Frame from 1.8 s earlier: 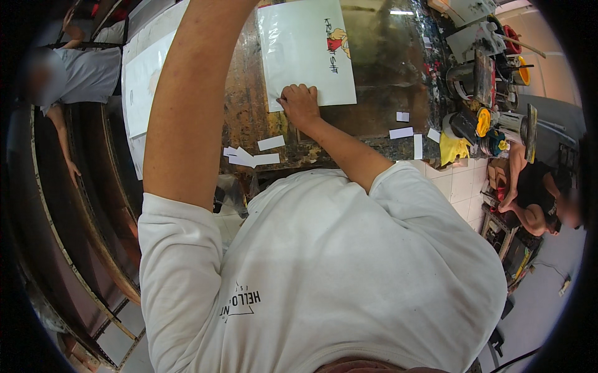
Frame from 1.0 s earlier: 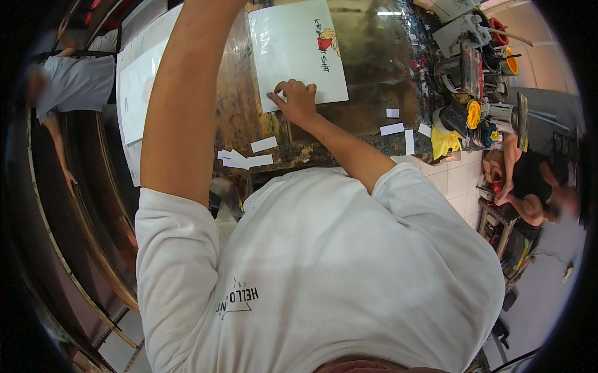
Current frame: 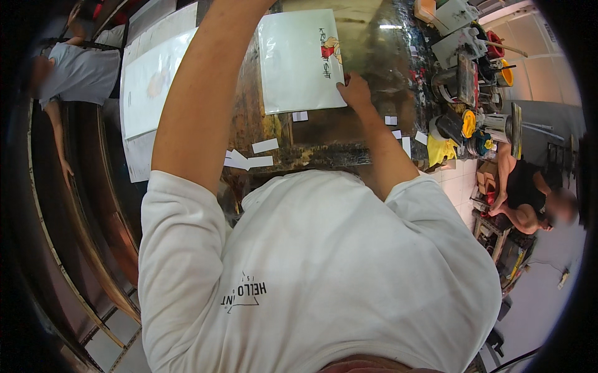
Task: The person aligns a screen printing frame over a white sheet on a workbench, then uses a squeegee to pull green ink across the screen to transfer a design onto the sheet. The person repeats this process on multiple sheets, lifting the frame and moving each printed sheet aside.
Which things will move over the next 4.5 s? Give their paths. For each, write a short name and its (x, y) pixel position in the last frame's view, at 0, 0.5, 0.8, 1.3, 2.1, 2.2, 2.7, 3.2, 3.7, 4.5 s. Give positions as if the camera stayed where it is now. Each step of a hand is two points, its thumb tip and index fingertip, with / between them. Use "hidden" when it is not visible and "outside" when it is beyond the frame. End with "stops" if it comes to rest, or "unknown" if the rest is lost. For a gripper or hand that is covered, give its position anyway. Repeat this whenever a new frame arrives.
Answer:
green mesh screen printing frame: hidden hidden hidden outside (342, 47) (342, 47) (339, 50) (341, 52) (337, 56) (338, 51)
right hand: (337, 86)/(346, 77) (338, 87)/(344, 78) (337, 88)/(344, 78) (361, 98)/(370, 84) (367, 127)/(363, 111) (366, 127)/(363, 113) (370, 127)/(365, 112) (371, 128)/(365, 113) (365, 129)/(362, 115) (367, 128)/(362, 117)

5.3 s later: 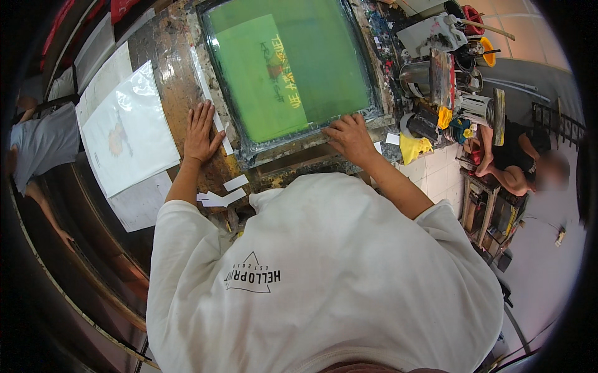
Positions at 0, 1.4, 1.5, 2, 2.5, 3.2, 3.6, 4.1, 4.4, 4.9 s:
green mesh screen printing frame: (288, 67) (288, 66) (288, 67) (290, 63) (290, 63) (291, 63) (294, 57) stops

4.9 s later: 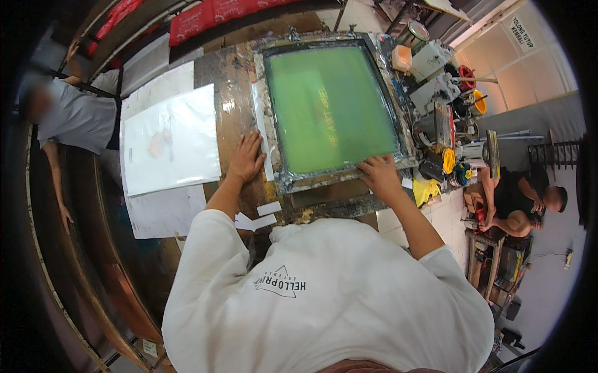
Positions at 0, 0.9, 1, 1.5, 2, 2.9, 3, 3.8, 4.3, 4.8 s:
green mesh screen printing frame: (331, 108) (335, 18) (332, 20) (359, 25) (342, 25) (320, 19) stops
right hand: (364, 179)/(360, 167) (414, 8)/(414, 1) (411, 3)/outside outside outside (416, 37)/(390, 55) (421, 51)/(373, 72) (299, 127)/(285, 122) (283, 123)/(265, 118) (285, 124)/(268, 123)

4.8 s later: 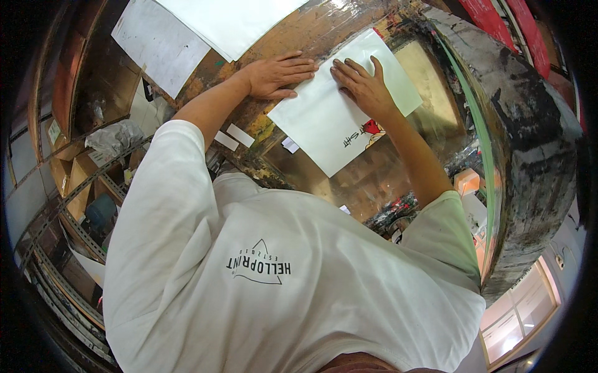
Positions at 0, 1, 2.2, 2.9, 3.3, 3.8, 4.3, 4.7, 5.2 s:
white plastic bag with cartoon print: (344, 103) (346, 104) (362, 121) stops
green mesh screen printing frame: (509, 149) (509, 149) (509, 149) (509, 149) (509, 149) (509, 149) (465, 173) (415, 168) (386, 135)
right hand: (345, 87)/(334, 69) (364, 121)/(362, 115) (389, 213)/(387, 193) (370, 186)/(375, 169) (343, 257)/(339, 249) (454, 265)/(501, 275) (462, 195)/(528, 188) (316, 191)/(362, 191) (287, 169)/(302, 159)

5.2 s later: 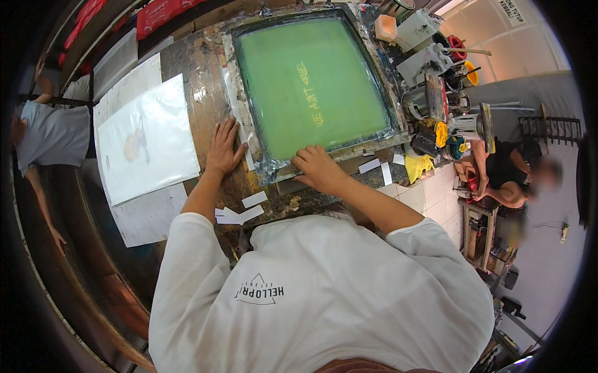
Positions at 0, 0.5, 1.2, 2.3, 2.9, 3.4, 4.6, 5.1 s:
green mesh screen printing frame: (312, 88) (307, 91) (309, 97) (327, 69) (319, 49) (312, 49) (299, 39) (302, 11)
right hand: (298, 179)/(295, 162) (297, 179)/(294, 165) (304, 178)/(298, 160) (330, 117)/(325, 84) (336, 66)/(326, 16) (336, 61)/(327, 21) (349, 73)/(360, 36) (365, 150)/(371, 148)

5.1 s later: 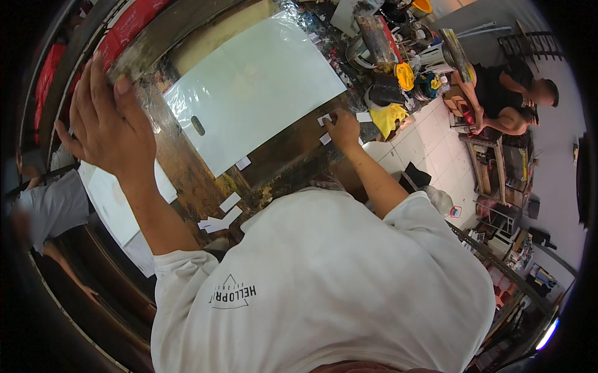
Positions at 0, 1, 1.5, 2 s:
left hand: (122, 77)/(104, 54) (102, 77)/(92, 54) stops

